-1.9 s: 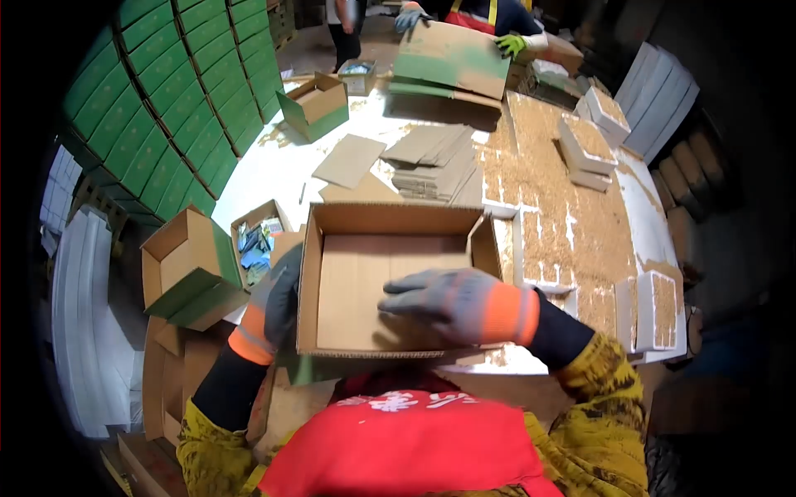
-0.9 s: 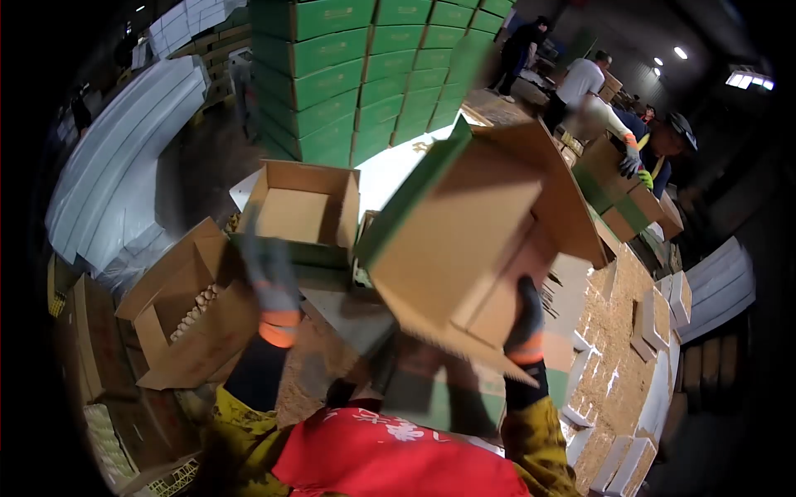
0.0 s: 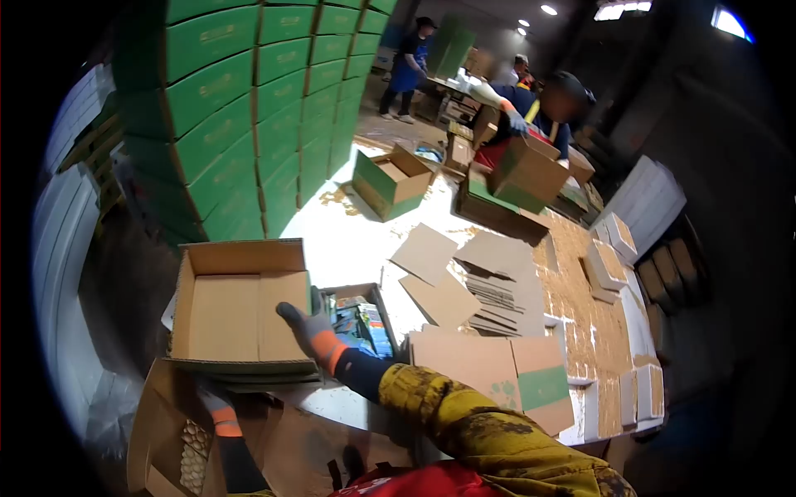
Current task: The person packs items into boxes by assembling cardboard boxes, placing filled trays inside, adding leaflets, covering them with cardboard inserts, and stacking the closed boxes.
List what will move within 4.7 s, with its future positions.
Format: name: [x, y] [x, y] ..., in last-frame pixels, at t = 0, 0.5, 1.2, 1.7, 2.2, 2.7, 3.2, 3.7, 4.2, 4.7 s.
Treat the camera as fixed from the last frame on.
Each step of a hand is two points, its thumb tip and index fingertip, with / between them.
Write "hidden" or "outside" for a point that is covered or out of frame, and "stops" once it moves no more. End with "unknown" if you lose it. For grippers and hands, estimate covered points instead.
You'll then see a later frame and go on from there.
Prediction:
green and brown cardboard box: [243, 311] [269, 313] stops
green and brown cardboard box: [491, 373] [504, 394] [621, 381] [631, 408] [628, 405] [610, 406] [611, 399] [591, 413] [618, 369] [544, 396]
left hand: [202, 374]/[197, 362] [425, 397]/[399, 370] [591, 385]/[586, 367] [589, 400]/[581, 392] [597, 366]/[588, 352] [583, 359]/[581, 351] [613, 385]/[595, 386] [580, 378]/[571, 348] [613, 384]/[607, 347] [519, 366]/[519, 357]
right hand: [283, 305]/[309, 287] [563, 364]/[580, 350] [626, 379]/[634, 364] [637, 429]/[651, 403] [639, 454]/[637, 442] [628, 458]/[607, 446] [615, 430]/[624, 406] [635, 413]/[629, 397] [650, 384]/[642, 367] [615, 432]/[623, 413]

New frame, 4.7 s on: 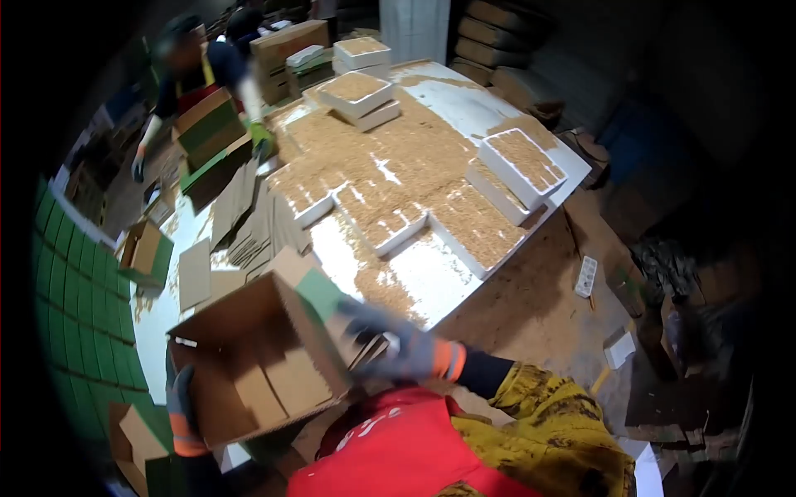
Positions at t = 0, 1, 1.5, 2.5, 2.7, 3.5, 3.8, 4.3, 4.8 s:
green and brown cardboard box: [261, 360] [255, 349] [219, 383] [255, 350] stops
white foam tray of husks: [524, 164] [495, 172] [249, 330] [269, 355] [269, 355] [269, 355] [269, 355] [269, 355] hidden
flat cardboard insert: hidden hidden hidden hidden [269, 228] [299, 175] [276, 201] [209, 205] [243, 376]
small printed leaflet: hidden hidden hidden [189, 376] [189, 376] [184, 390] [179, 393] [113, 355] hidden
left hand: [185, 380]/[190, 363] [192, 375]/[186, 355] [178, 368]/[173, 349] [197, 380]/[189, 391] [195, 385]/[189, 393] [184, 401]/[189, 406] [184, 399]/[186, 404] [138, 384]/[138, 381] [199, 406]/[179, 382]
right hand: [378, 345]/[365, 310] [539, 205]/[539, 194] [315, 334]/[294, 273] [250, 217]/[257, 221] [281, 227]/[297, 215] [331, 162]/[334, 165] [325, 183]/[325, 187] [290, 213]/[286, 191] [295, 391]/[285, 385]

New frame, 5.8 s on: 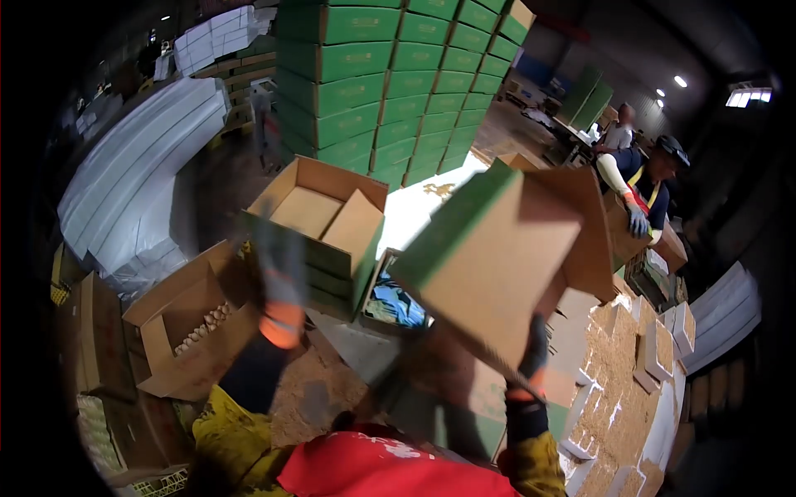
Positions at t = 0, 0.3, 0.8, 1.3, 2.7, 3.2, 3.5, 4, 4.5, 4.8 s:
green and brown cardboard box: [504, 261] [355, 194] [331, 191] stops
green and brown cardboard box: [466, 398] [466, 398] [466, 398] [521, 409] [638, 448] [625, 481] [632, 487] [655, 461] [610, 441] [628, 432]
flat cardboard insert: [510, 273] [371, 209] [305, 185] hidden hidden hidden hidden hidden hidden hidden
left hand: [285, 244]/[274, 218] [245, 216]/[261, 213] [252, 243]/[246, 235] [430, 346]/[417, 321] [543, 397]/[541, 389] [543, 426]/[541, 419] [562, 414]/[565, 407] [565, 354]/[565, 334] [569, 378]/[557, 390] [563, 396]/[575, 371]
right hand: [537, 320]/[517, 306] [399, 222]/[403, 219] [410, 284]/[422, 265] [561, 433]/[570, 431] [592, 423]/[628, 389] [576, 481]/[600, 474] [578, 484]/[596, 483] [597, 486]/[610, 487] [574, 467]/[579, 443] [604, 422]/[639, 396]

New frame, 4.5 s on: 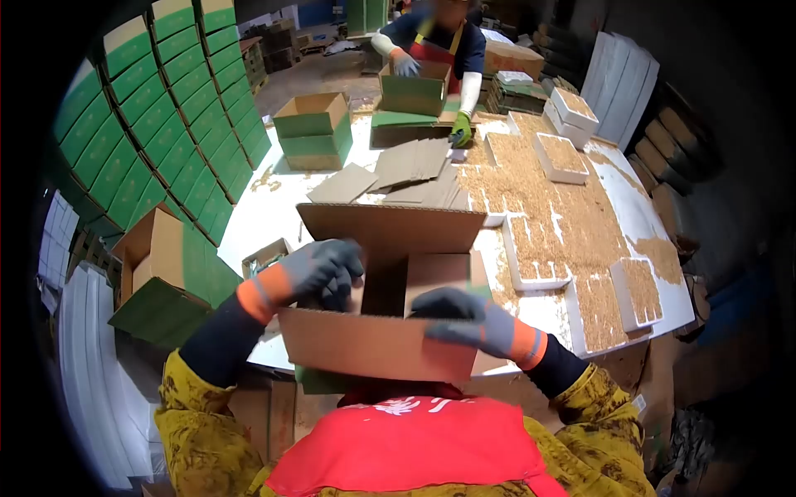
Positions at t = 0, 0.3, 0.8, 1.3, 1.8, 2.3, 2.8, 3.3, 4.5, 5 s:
green and brown cardboard box: [383, 292] [384, 281] [398, 323] [374, 306] [379, 314] [376, 309] [338, 308] [362, 313] [388, 317] [388, 317]
white foam tray of husks: [537, 251] [537, 251] [537, 251] [537, 251] [536, 247] [548, 247] [449, 263] [377, 301] [392, 323] [392, 323]
flat cardboard insert: [352, 227] [352, 227] [352, 227] [352, 227] [352, 227] [352, 227] [352, 227] [352, 227] [352, 233] [393, 184]
small printed leaflet: hidden hidden hidden hidden hidden hidden hidden [239, 279] [263, 261] [323, 242]
left hand: [346, 250]/[351, 269] [344, 273]/[324, 242] [324, 274]/[293, 241] [299, 288]/[306, 269] [312, 291]/[305, 275] [314, 305]/[314, 283] [302, 280]/[299, 265] [290, 281]/[296, 267] [260, 268]/[259, 275] [289, 253]/[297, 235]
right hand: [432, 337]/[429, 303] [427, 263]/[435, 206] [483, 294]/[478, 264] [463, 384]/[446, 352] [552, 272]/[539, 274] [573, 267]/[566, 263] [538, 262]/[523, 243] [412, 277]/[422, 250] [370, 241]/[376, 209] [421, 191]/[417, 182]

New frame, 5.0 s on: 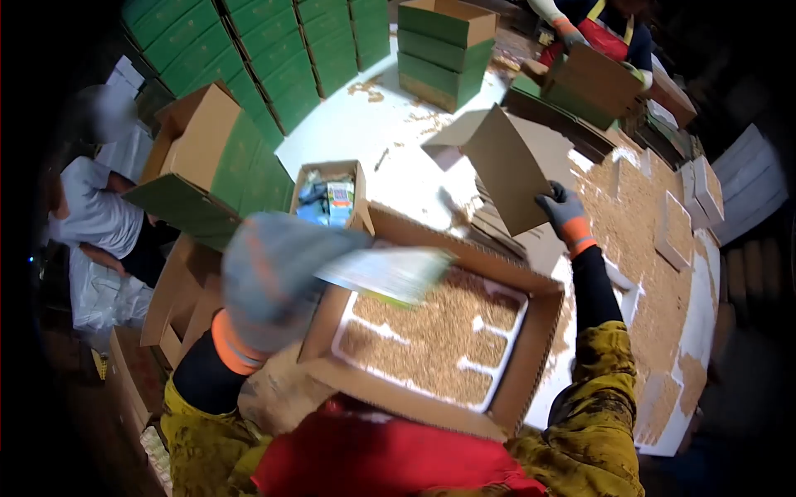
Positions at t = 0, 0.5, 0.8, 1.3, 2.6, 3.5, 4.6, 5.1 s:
green and brown cardboard box: [429, 326] [433, 335] [443, 317] [441, 314] [219, 94] [193, 127] stops
flat cardboard insert: [510, 168] [427, 310] [428, 322] [415, 323] [223, 82] hidden hidden hidden
left hand: [326, 265]/[351, 236] [297, 270]/[315, 236] [333, 306]/[341, 283] [324, 300]/[337, 260] [150, 205]/[152, 191] [167, 220]/[155, 210] unknown
right hand: [539, 197]/[539, 183] [462, 409]/[442, 386] [449, 425]/[430, 394] [437, 393]/[413, 341] [219, 98]/[233, 97] [233, 210]/[261, 165] unknown

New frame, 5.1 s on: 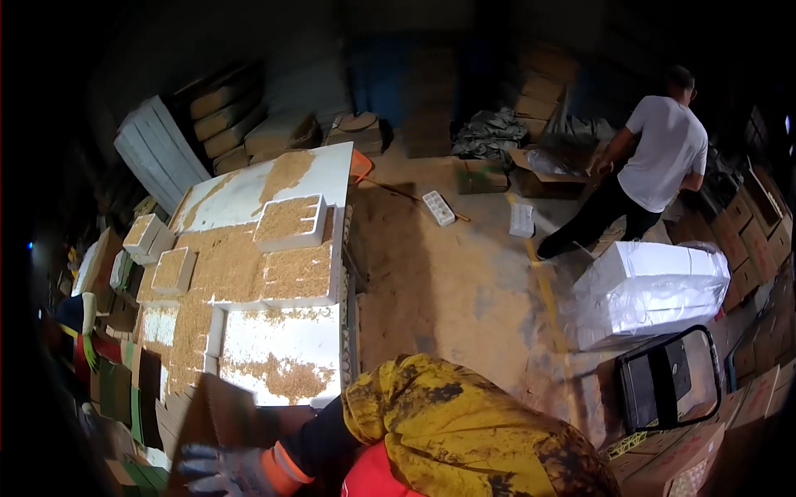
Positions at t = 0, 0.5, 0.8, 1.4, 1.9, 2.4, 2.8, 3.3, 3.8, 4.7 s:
green and brown cardboard box: hidden [212, 448] [220, 440] [262, 448] [246, 469] [249, 477] [255, 488] outside outside [222, 462]
white foam tray of husks: [291, 222] [291, 222] [291, 222] [291, 222] [291, 222] [291, 222] [294, 228] [301, 260] [193, 439] [239, 464]

